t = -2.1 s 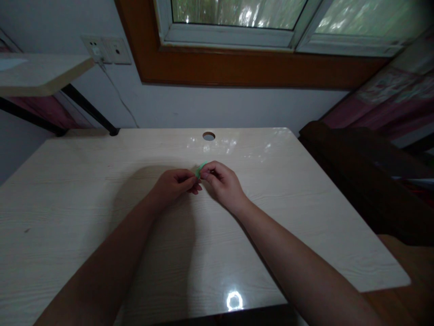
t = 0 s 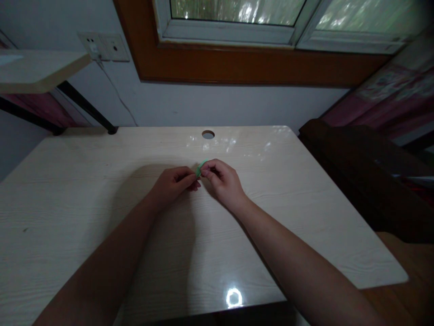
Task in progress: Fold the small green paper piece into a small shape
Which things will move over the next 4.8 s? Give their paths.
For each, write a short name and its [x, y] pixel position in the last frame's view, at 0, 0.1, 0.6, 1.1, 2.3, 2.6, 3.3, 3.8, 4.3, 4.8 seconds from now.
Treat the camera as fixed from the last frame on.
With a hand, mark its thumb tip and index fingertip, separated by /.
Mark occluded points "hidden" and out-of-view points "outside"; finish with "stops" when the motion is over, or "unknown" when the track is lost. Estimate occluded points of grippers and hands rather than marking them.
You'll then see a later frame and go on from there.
small green folded paper: [199, 169] [198, 168] [198, 168] [199, 166] [201, 167] [200, 167] [203, 166] [208, 161] [203, 164] [201, 169]
left hand: [197, 177]/[198, 183] [197, 177]/[197, 183] [199, 178]/[197, 183] [199, 175]/[197, 182] [200, 178]/[199, 184] [199, 177]/[197, 184] [200, 177]/[198, 183] [198, 177]/[196, 182] [198, 175]/[196, 177] [194, 169]/[191, 170]
right hand: [204, 172]/[201, 173] [203, 173]/[200, 173] [201, 173]/[200, 171] [201, 172]/[208, 161] [205, 170]/[214, 162] [207, 165]/[212, 156] [203, 170]/[211, 157] [210, 164]/[217, 152] [204, 169]/[208, 156] [200, 172]/[204, 162]

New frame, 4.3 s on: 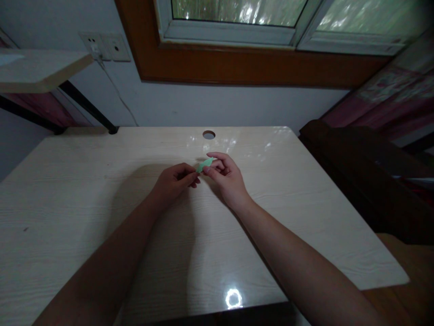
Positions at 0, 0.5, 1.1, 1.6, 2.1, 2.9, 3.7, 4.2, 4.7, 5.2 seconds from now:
left hand: [199, 175]/[197, 177] [195, 170]/[191, 170] [194, 172]/[192, 175] [193, 170]/[193, 174] [191, 169]/[192, 173] [197, 171]/[194, 177] [199, 174]/[194, 176] [198, 172]/[193, 177] [193, 168]/[189, 173] [198, 172]/[192, 176]
right hand: [205, 169]/[209, 156] [201, 172]/[205, 162] [200, 174]/[203, 165] [200, 174]/[204, 166] [199, 173]/[204, 165] [202, 172]/[208, 163] [201, 174]/[207, 161] [201, 173]/[209, 160] [210, 167]/[218, 155] [202, 173]/[206, 158]

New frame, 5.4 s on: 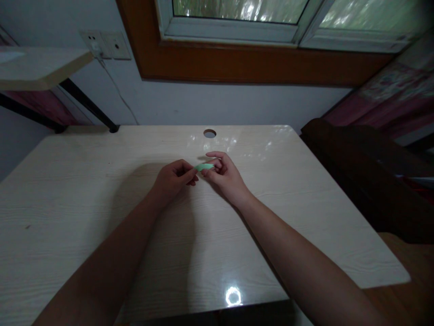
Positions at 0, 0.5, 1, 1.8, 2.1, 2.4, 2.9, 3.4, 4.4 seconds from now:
small green folded paper: [204, 167] [205, 164] [205, 163] [200, 169] [197, 175] [197, 176] [195, 172] [197, 172] [198, 168]
left hand: [200, 171]/[194, 175] [196, 168]/[192, 173] [197, 170]/[194, 170] [201, 175]/[198, 183] [198, 172]/[193, 170] [196, 172]/[191, 172] [191, 165]/[185, 165] [194, 168]/[189, 167] [199, 175]/[194, 171]
right hand: [204, 171]/[208, 156] [207, 169]/[212, 155] [207, 168]/[208, 160] [203, 169]/[210, 160] [200, 174]/[206, 169] [200, 174]/[204, 171] [198, 179]/[197, 174] [200, 176]/[196, 172] [202, 171]/[201, 171]

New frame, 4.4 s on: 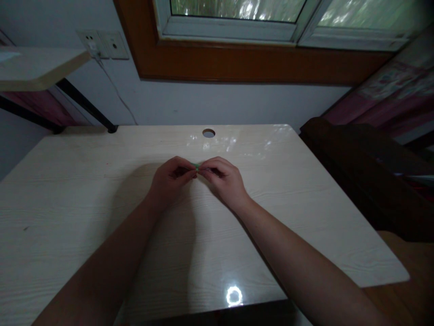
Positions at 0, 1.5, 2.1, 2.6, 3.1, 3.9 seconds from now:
right hand: [201, 171]/[199, 171] [201, 170]/[202, 172] [199, 171]/[204, 169] [202, 170]/[203, 167] [201, 172]/[203, 169] [202, 171]/[205, 162]

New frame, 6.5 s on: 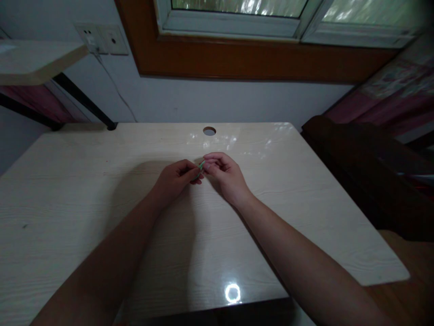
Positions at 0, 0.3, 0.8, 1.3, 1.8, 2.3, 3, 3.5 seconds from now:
small green folded paper: [201, 167] [201, 168] [201, 168] [201, 167] [200, 172] [200, 176] [200, 173] [199, 169]
right hand: [204, 166]/[206, 159] [204, 166]/[206, 159] [203, 167]/[206, 161] [207, 163]/[206, 160] [204, 166]/[205, 163] [202, 168]/[204, 163] [202, 168]/[204, 163] [202, 167]/[202, 168]

